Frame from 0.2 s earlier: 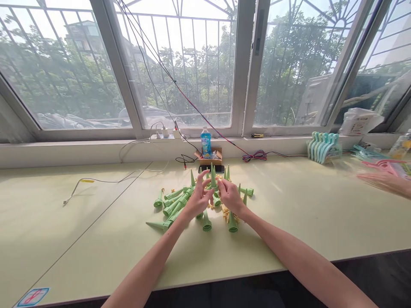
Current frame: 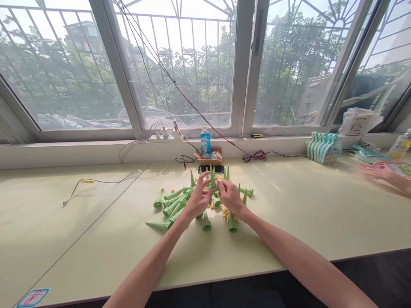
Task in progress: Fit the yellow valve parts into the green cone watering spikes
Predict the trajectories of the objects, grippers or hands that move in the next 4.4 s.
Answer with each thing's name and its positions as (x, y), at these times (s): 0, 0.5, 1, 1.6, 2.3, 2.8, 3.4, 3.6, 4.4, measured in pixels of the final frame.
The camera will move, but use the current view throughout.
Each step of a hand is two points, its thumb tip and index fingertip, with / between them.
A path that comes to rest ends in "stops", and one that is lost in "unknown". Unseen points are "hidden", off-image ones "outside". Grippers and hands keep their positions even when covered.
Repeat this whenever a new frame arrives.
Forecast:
green cone watering spike: (213, 178) (210, 190) (210, 183) (213, 180) (211, 182) (209, 182) stops
left hand: (217, 189)/(212, 174) (211, 180)/(215, 180) (211, 182)/(217, 186) (213, 183)/(218, 186) (211, 182)/(215, 190) (213, 184)/(212, 192) (210, 182)/(208, 193) (210, 182)/(208, 193) (215, 185)/(211, 192)
right hand: (217, 181)/(222, 192) (213, 187)/(220, 195) (210, 193)/(216, 200) (211, 194)/(216, 202) (211, 192)/(216, 200) (209, 194)/(213, 200) stops

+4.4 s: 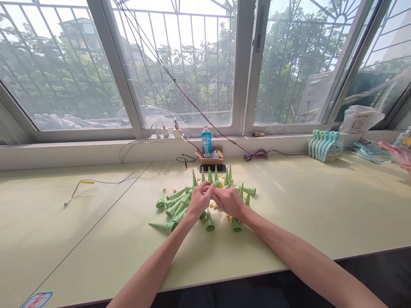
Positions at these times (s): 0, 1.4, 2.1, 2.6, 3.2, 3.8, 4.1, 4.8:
green cone watering spike: (210, 183) (210, 183) (204, 183) (204, 183) (201, 185) (203, 187) stops
small yellow valve part: hidden hidden hidden (211, 199) (209, 198) (211, 189) (214, 187) (219, 184)
left hand: (218, 184)/(214, 192) (219, 184)/(217, 187) (208, 182)/(205, 179) (207, 185)/(203, 180) (205, 185)/(200, 180) (208, 188)/(204, 183) (211, 192)/(208, 185) (212, 181)/(209, 180)
right hand: (213, 193)/(215, 199) (221, 183)/(221, 195) (214, 195)/(215, 198) (213, 205)/(212, 207) (211, 199)/(210, 203) (216, 190)/(213, 193) (217, 187)/(216, 192) (221, 183)/(217, 187)

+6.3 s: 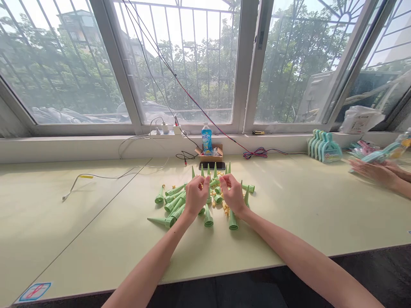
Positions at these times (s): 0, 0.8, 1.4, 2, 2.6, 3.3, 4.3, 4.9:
small yellow valve part: (220, 178) (219, 178) (219, 179) (216, 182) (211, 185) stops
right hand: (221, 178)/(221, 183) (221, 179)/(219, 181) (220, 180)/(219, 183) (217, 183)/(216, 187) (212, 188)/(211, 188) (212, 186)/(213, 192) (212, 186)/(217, 196) (212, 188)/(212, 191)

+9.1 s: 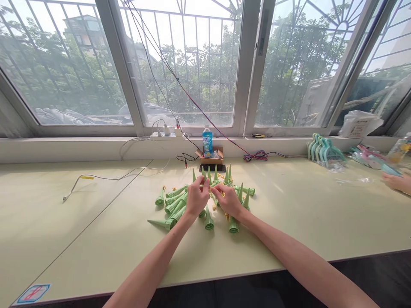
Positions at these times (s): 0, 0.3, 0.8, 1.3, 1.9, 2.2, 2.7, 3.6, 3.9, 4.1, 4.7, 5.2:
right hand: (212, 189)/(212, 196) (211, 190)/(212, 194) (212, 188)/(215, 198) (212, 189)/(214, 196) (211, 190)/(213, 192) (212, 189)/(214, 194) (212, 188)/(219, 197) (211, 190)/(216, 196) (210, 191)/(215, 197) (208, 192)/(215, 198) (207, 193)/(216, 200) (206, 196)/(215, 203)

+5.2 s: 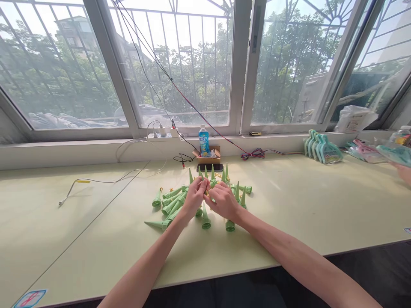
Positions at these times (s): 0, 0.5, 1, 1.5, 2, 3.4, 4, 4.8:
green cone watering spike: (205, 187) (206, 187) (206, 187) (202, 187) (201, 185) (200, 188) (201, 195) hidden
left hand: (210, 179)/(209, 185) (210, 180)/(209, 186) (210, 180)/(209, 187) (203, 177)/(204, 184) (207, 179)/(206, 184) (201, 183)/(205, 183) (204, 195)/(203, 202) (206, 195)/(203, 206)
right hand: (204, 196)/(212, 203) (205, 195)/(213, 204) (205, 195)/(215, 204) (208, 190)/(219, 199) (211, 188)/(211, 190) (216, 185)/(216, 186) stops

